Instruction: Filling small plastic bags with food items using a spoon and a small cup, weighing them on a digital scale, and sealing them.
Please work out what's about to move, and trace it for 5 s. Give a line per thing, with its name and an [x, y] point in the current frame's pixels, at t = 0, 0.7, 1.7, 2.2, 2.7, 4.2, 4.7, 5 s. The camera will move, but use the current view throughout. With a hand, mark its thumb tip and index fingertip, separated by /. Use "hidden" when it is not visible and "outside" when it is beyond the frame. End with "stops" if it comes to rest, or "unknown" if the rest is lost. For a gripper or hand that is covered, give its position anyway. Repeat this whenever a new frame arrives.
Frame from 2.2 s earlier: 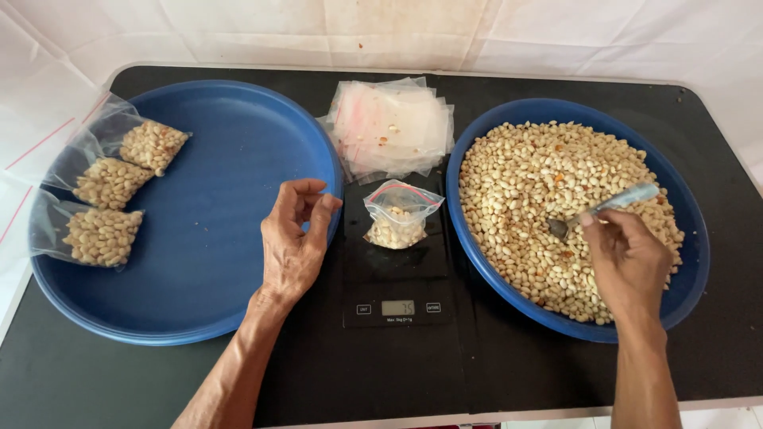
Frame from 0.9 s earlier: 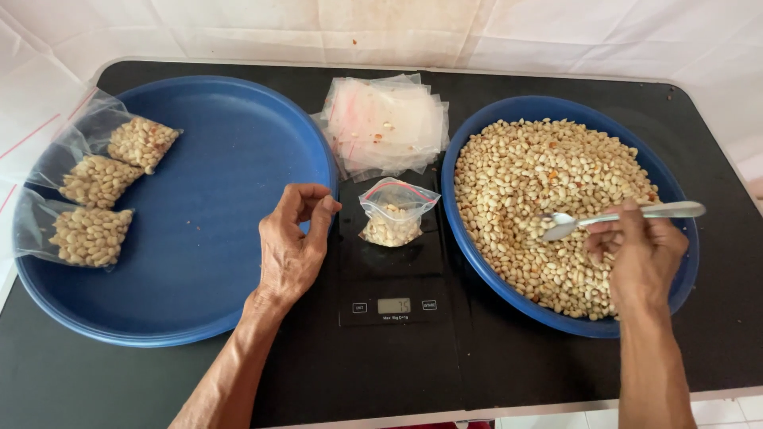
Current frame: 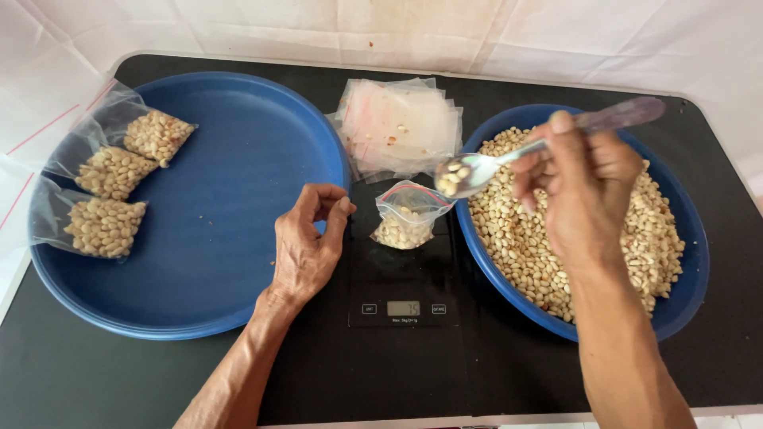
metal spoon: [542, 144] [496, 182] [485, 185] [487, 179] [564, 170] [535, 136] [508, 140] [507, 137]
left hand: [344, 203]/[342, 200] [344, 204]/[344, 199] [420, 225]/[433, 180] [415, 231]/[420, 189] [385, 195]/[377, 159] [393, 183]/[409, 171] [378, 194]/[429, 169] [378, 194]/[426, 172]
right hand: [555, 123]/[531, 142] [491, 173]/[482, 185] [478, 183]/[460, 180] [482, 173]/[465, 175] [569, 163]/[549, 158] [544, 119]/[523, 133] [505, 129]/[488, 141] [503, 126]/[487, 138]

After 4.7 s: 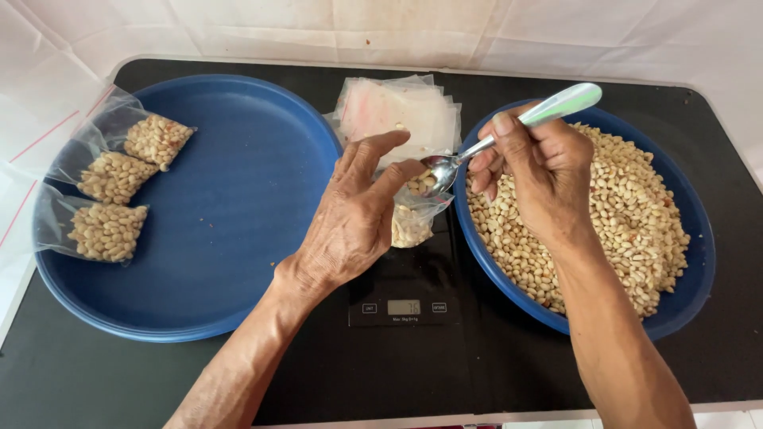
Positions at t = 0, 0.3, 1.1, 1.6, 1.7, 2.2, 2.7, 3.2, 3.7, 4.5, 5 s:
metal spoon: [501, 136] [500, 133] [501, 133] [508, 133] [511, 133] [501, 133] [503, 132] [544, 142] [572, 159] [595, 195] [576, 148]
left hand: [372, 193]/[422, 167] [372, 194]/[420, 170] [372, 126]/[399, 117] [377, 134]/[399, 131] [384, 138]/[406, 133] [367, 183]/[432, 172] [384, 184]/[426, 190] [388, 171]/[395, 160] [386, 170]/[388, 158] [381, 166]/[383, 155] [401, 175]/[409, 174]
right hand: [497, 125]/[481, 138] [496, 122]/[480, 134] [503, 117]/[487, 132] [510, 120]/[491, 135] [512, 121]/[496, 134] [490, 128]/[475, 139] [499, 123]/[482, 131] [547, 129]/[525, 140] [574, 146]/[554, 157] [599, 181]/[581, 191] [589, 125]/[571, 135]

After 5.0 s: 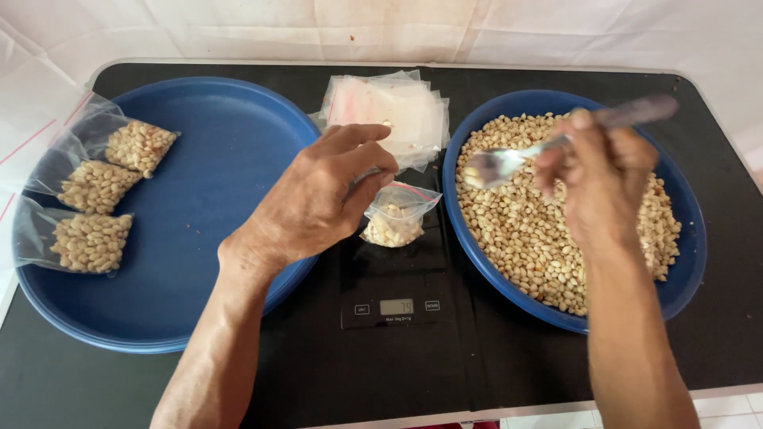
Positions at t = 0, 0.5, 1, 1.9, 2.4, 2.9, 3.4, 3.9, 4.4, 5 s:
metal spoon: [563, 141] [489, 132] [481, 126] [480, 126] [482, 128] [483, 129] [510, 137] [599, 178] [590, 194] [608, 164]
left hand: [384, 175]/[392, 174] [390, 176]/[409, 169] [386, 175]/[409, 170] [376, 173]/[391, 173] [371, 169]/[384, 168] [370, 167]/[383, 167] [366, 167]/[381, 169] [390, 170]/[405, 155] [486, 267]/[527, 231] [498, 224]/[502, 208]
right hand: [574, 117]/[557, 127] [489, 117]/[472, 133] [479, 110]/[464, 127] [480, 107]/[465, 126] [484, 108]/[469, 128] [487, 109]/[470, 128] [515, 119]/[497, 132] [587, 177]/[590, 186] [575, 193]/[575, 199] [597, 153]/[588, 141]

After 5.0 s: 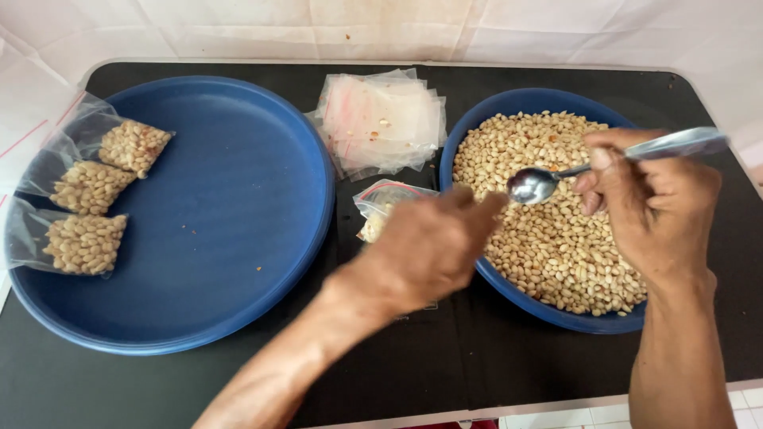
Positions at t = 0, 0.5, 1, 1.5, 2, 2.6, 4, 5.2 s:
metal spoon: [606, 163] [512, 171] [512, 160] [573, 169] [550, 189] [554, 204] stops
small zip bag of peanuts: [379, 210] [379, 210] [379, 210] [379, 210] [379, 210] [379, 210] [406, 217] [437, 344]
left hand: [496, 223]/[500, 207] [287, 115]/[298, 114] [296, 118]/[302, 122] [296, 121]/[304, 122] [301, 128]/[309, 126] [303, 131]/[310, 129] [356, 203]/[369, 210] [426, 288]/[418, 286]
right hand: [595, 152]/[586, 140] [510, 164]/[496, 167] [518, 153]/[498, 155] [566, 160]/[562, 162] [547, 187]/[543, 182] [547, 233]/[579, 185] [443, 191]/[437, 185] [437, 290]/[435, 282]

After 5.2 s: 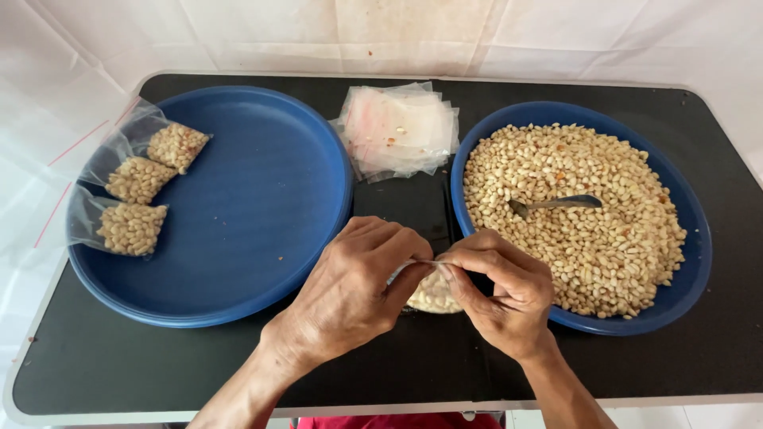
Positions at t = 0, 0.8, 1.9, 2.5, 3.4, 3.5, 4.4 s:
small zip bag of peanuts: [434, 288] [428, 302] [427, 310] [426, 312] [421, 311] stops
left hand: [431, 266]/[424, 264] [420, 264]/[410, 291] [427, 282]/[412, 297] [411, 292]/[401, 306] [404, 302]/[397, 293] [398, 297]/[394, 302] [385, 294]/[388, 300]
right hand: [441, 269]/[439, 261] [439, 288]/[444, 255] [432, 297]/[429, 271] [437, 299]/[425, 286] stops

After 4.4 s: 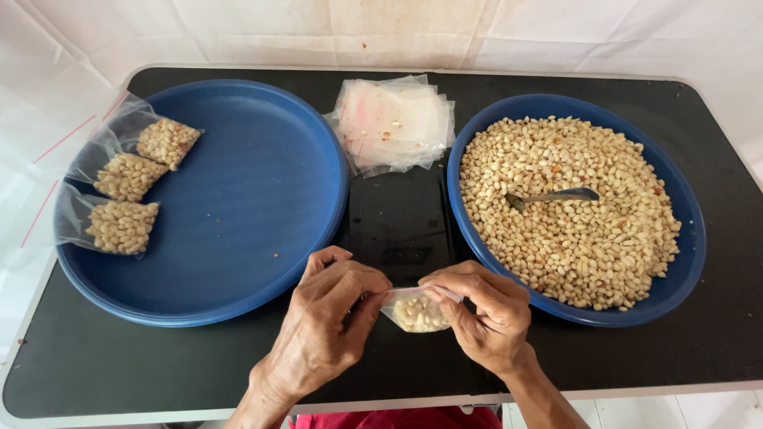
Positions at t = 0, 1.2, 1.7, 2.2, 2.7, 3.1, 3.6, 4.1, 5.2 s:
small zip bag of peanuts: [416, 309] [422, 302] [405, 311] [225, 203] [118, 179] [124, 166] [137, 170] stops
left hand: [383, 288]/[386, 294] [374, 299]/[380, 299] [412, 334]/[404, 303] [245, 230]/[231, 221] [129, 186]/[107, 188] [139, 177]/[144, 198] [143, 183]/[117, 174] [219, 208]/[171, 166] [365, 122]/[369, 128]
right hand: [437, 296]/[428, 281] [446, 282]/[443, 275] [437, 283]/[433, 235] [446, 324]/[441, 288] [449, 334]/[441, 312] stops

